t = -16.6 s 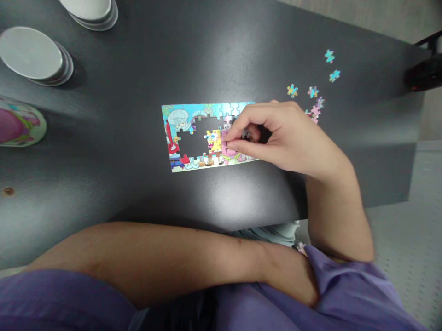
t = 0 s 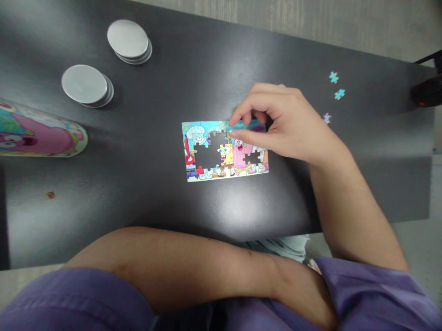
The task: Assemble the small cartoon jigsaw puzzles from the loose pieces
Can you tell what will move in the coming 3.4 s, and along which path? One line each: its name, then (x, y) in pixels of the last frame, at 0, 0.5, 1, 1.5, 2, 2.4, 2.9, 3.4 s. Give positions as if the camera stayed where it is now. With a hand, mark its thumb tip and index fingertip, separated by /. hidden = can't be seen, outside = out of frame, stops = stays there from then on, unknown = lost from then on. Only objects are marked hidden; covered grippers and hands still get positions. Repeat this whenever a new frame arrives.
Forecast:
pink and blue patterned jigsaw piece: hidden hidden hidden (312, 129) (312, 129) (309, 128) (305, 127) (302, 127)
right hand: (229, 137)/(233, 132) (227, 134)/(233, 130) (257, 90)/(271, 93) (332, 121)/(342, 117) (313, 135)/(322, 131) (308, 136)/(310, 131) (302, 134)/(314, 131) (305, 136)/(308, 125)

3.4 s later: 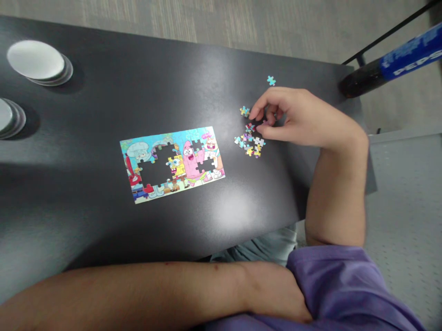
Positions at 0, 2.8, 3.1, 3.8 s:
left hand: (297, 318)/(282, 314) (303, 326)/outside outside/(281, 325) outside/(267, 330)
right hand: (255, 137)/(254, 126) (170, 104)/(180, 118) (250, 115)/(256, 121) (255, 158)/(257, 148)

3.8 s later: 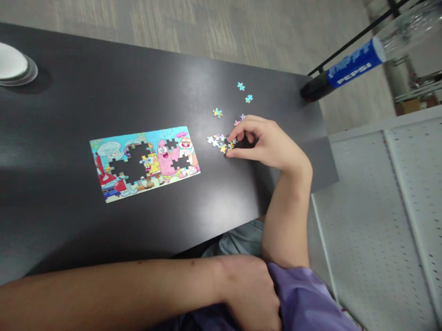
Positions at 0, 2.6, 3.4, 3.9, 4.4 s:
yellow patterned jigsaw piece: (230, 149) (230, 149) (227, 147) (208, 150) (138, 149)
left hand: outside/(248, 320) (282, 298)/(258, 288) outside/(255, 328) (274, 266)/(259, 273) unknown
right hand: (229, 155)/(230, 146) (219, 133)/(229, 135) (228, 154)/(231, 149) (202, 153)/(204, 155) (120, 153)/(122, 156)

